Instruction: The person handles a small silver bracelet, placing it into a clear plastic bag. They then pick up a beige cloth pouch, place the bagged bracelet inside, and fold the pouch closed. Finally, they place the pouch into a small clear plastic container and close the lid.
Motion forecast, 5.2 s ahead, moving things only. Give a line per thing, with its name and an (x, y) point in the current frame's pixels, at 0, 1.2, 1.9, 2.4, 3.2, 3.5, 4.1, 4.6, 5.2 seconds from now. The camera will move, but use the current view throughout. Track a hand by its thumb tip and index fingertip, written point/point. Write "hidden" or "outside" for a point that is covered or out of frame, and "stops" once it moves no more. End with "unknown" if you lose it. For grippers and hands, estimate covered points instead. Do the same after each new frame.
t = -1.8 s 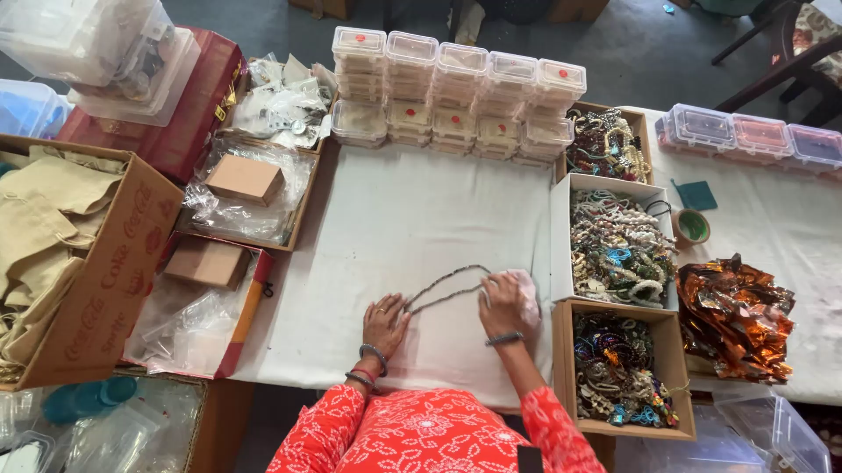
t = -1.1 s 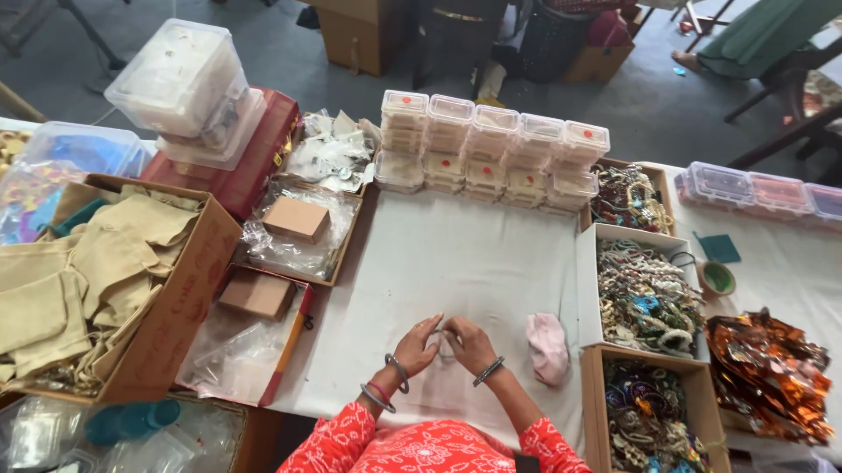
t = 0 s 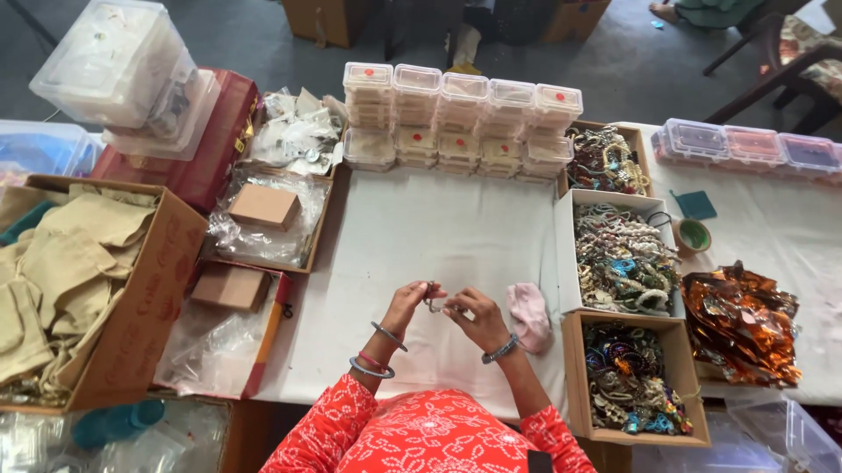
silver beaded bracelet: (433, 298) (449, 297) (432, 298) (440, 302) (445, 311) (443, 309) (446, 292) (450, 285) (451, 282)
left hand: (423, 284)/(438, 286) (447, 297)/(453, 291) (420, 286)/(429, 282) (450, 313)/(449, 300) (443, 318)/(449, 312) (443, 314)/(442, 310) (447, 291)/(439, 287) (438, 285)/(437, 279) (422, 303)/(416, 287)
right hand: (446, 311)/(447, 304) (459, 302)/(456, 290) (451, 313)/(451, 307) (452, 305)/(453, 297) (451, 317)/(442, 304) (446, 313)/(442, 303) (449, 291)/(451, 288) (456, 284)/(463, 275) (480, 302)/(482, 292)

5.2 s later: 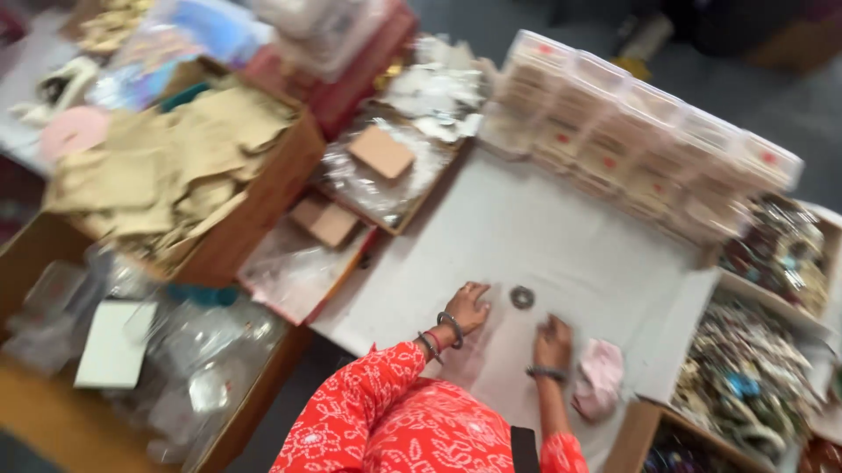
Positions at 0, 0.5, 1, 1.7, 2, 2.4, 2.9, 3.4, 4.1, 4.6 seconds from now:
small clear plastic bag: hidden hidden hidden (427, 287) (467, 311) (494, 317) (518, 313) (498, 321) (504, 318) (501, 332)
left hand: (486, 302)/(486, 283) (327, 255)/(327, 246) (309, 243)/(308, 241) (427, 274)/(441, 267) (446, 279)/(452, 276) (500, 318)/(489, 317) (501, 318)/(502, 318) (499, 322)/(501, 323) (496, 328)/(491, 325) (503, 357)/(515, 300)
right hand: (544, 325)/(550, 315) (541, 346)/(552, 336) (545, 342)/(552, 335) (463, 303)/(464, 295) (495, 318)/(493, 318) (503, 326)/(505, 324) (505, 331)/(504, 327) (507, 331)/(506, 330) (514, 334)/(512, 320) (506, 336)/(505, 323)

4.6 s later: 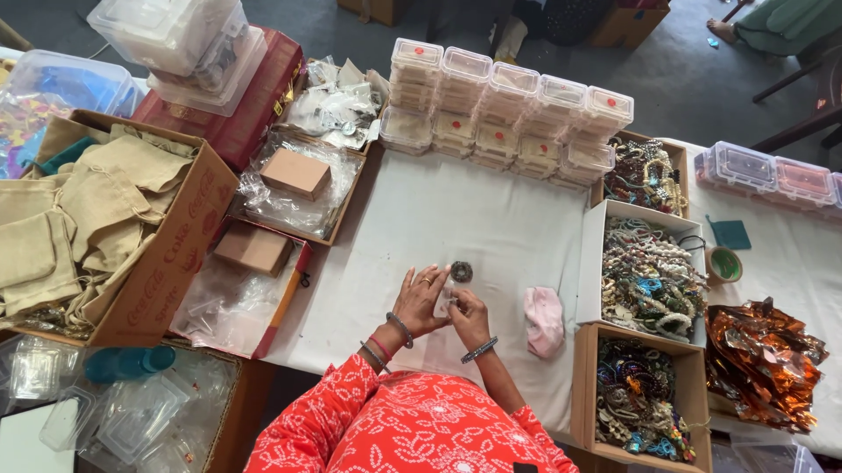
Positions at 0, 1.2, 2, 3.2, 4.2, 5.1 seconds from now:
silver beaded bracelet: (460, 272) (458, 270) (476, 277) (454, 296) (463, 297) (439, 290)
small clear plastic bag: (445, 300) (421, 288) (436, 286) (447, 297) (458, 289) (449, 289)
left hand: (451, 321)/(448, 266) (436, 306)/(419, 271) (449, 304)/(434, 268) (460, 319)/(450, 281) (441, 286)/(428, 255) (423, 281)/(431, 283)
right hand: (450, 303)/(447, 292) (465, 270)/(468, 264) (484, 276)/(483, 268) (460, 293)/(464, 286) (472, 289)/(466, 291) (464, 286)/(464, 283)

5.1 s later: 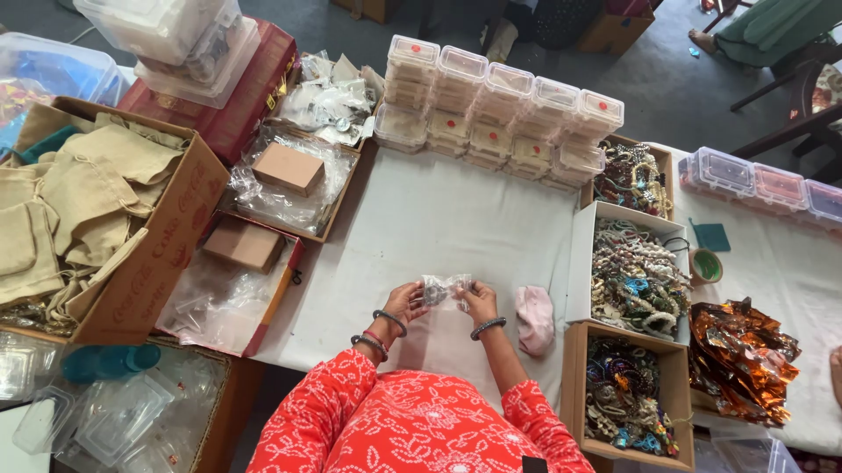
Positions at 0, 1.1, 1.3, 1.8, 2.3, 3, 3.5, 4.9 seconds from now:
beige cloth pouch: hidden hidden hidden hidden (135, 137) (381, 261) (393, 305) (393, 290)
left hand: (418, 282)/(425, 284) (241, 290)/(251, 294) (153, 269)/(161, 268) (167, 168)/(163, 161) (131, 135)/(131, 141) (369, 261)/(368, 264) (384, 261)/(383, 256) (408, 288)/(402, 290)
right hand: (458, 287)/(458, 284) (479, 313)/(485, 300) (484, 311)/(488, 300) (483, 311)/(487, 302) (474, 320)/(481, 307) (458, 316)/(468, 300) (407, 302)/(411, 301) (414, 314)/(414, 299)

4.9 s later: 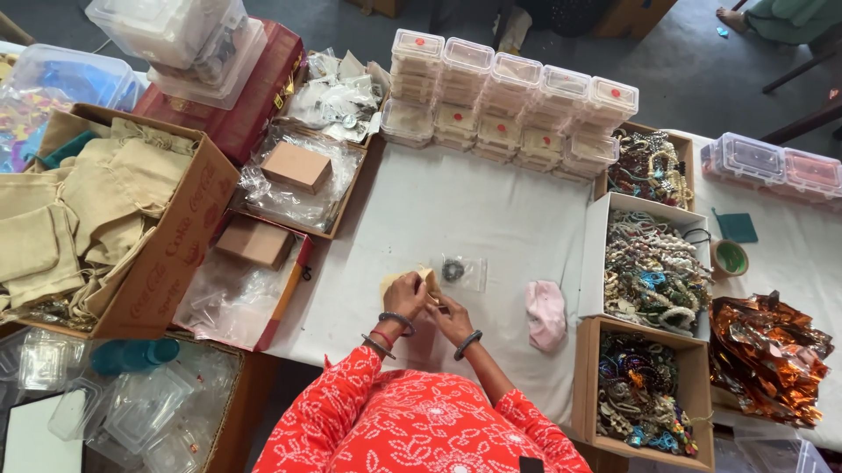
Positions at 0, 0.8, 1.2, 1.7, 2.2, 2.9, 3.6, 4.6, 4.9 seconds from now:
silver beaded bracelet: (453, 271) (453, 271) (459, 269) (455, 272) (458, 287) (452, 295) hidden hidden hidden
small clear plastic bag: (463, 273) (456, 271) (462, 269) (457, 270) (453, 281) (452, 295) hidden hidden hidden
beige cloth pouch: (409, 284) (411, 285) (411, 285) (410, 284) (413, 280) (421, 271) (418, 285) (438, 288) (440, 293)
left hand: (424, 281)/(418, 284) (420, 283)/(415, 287) (422, 284)/(417, 286) (421, 282)/(417, 286) (428, 282)/(423, 284) (439, 293)/(433, 294) (440, 295)/(433, 294) (428, 285)/(426, 291) (429, 282)/(429, 284)
right hand: (430, 307)/(430, 293) (476, 273)/(481, 269) (459, 277)/(465, 268) (457, 274)/(470, 270) (452, 287)/(459, 273) (443, 296)/(448, 285) (444, 299)/(448, 290) (444, 300)/(457, 278) (448, 298)/(452, 285)

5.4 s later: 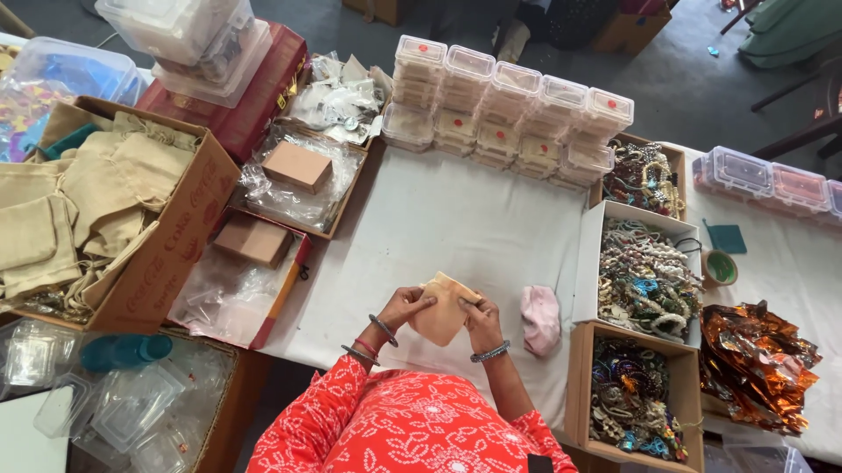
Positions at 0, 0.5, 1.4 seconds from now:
beige cloth pouch: (442, 309) (444, 305) (446, 277)
left hand: (434, 300)/(438, 299) (430, 312)/(430, 312) (423, 331)/(415, 308)
right hand: (460, 297)/(458, 292) (451, 301)/(450, 290) (439, 307)/(450, 277)

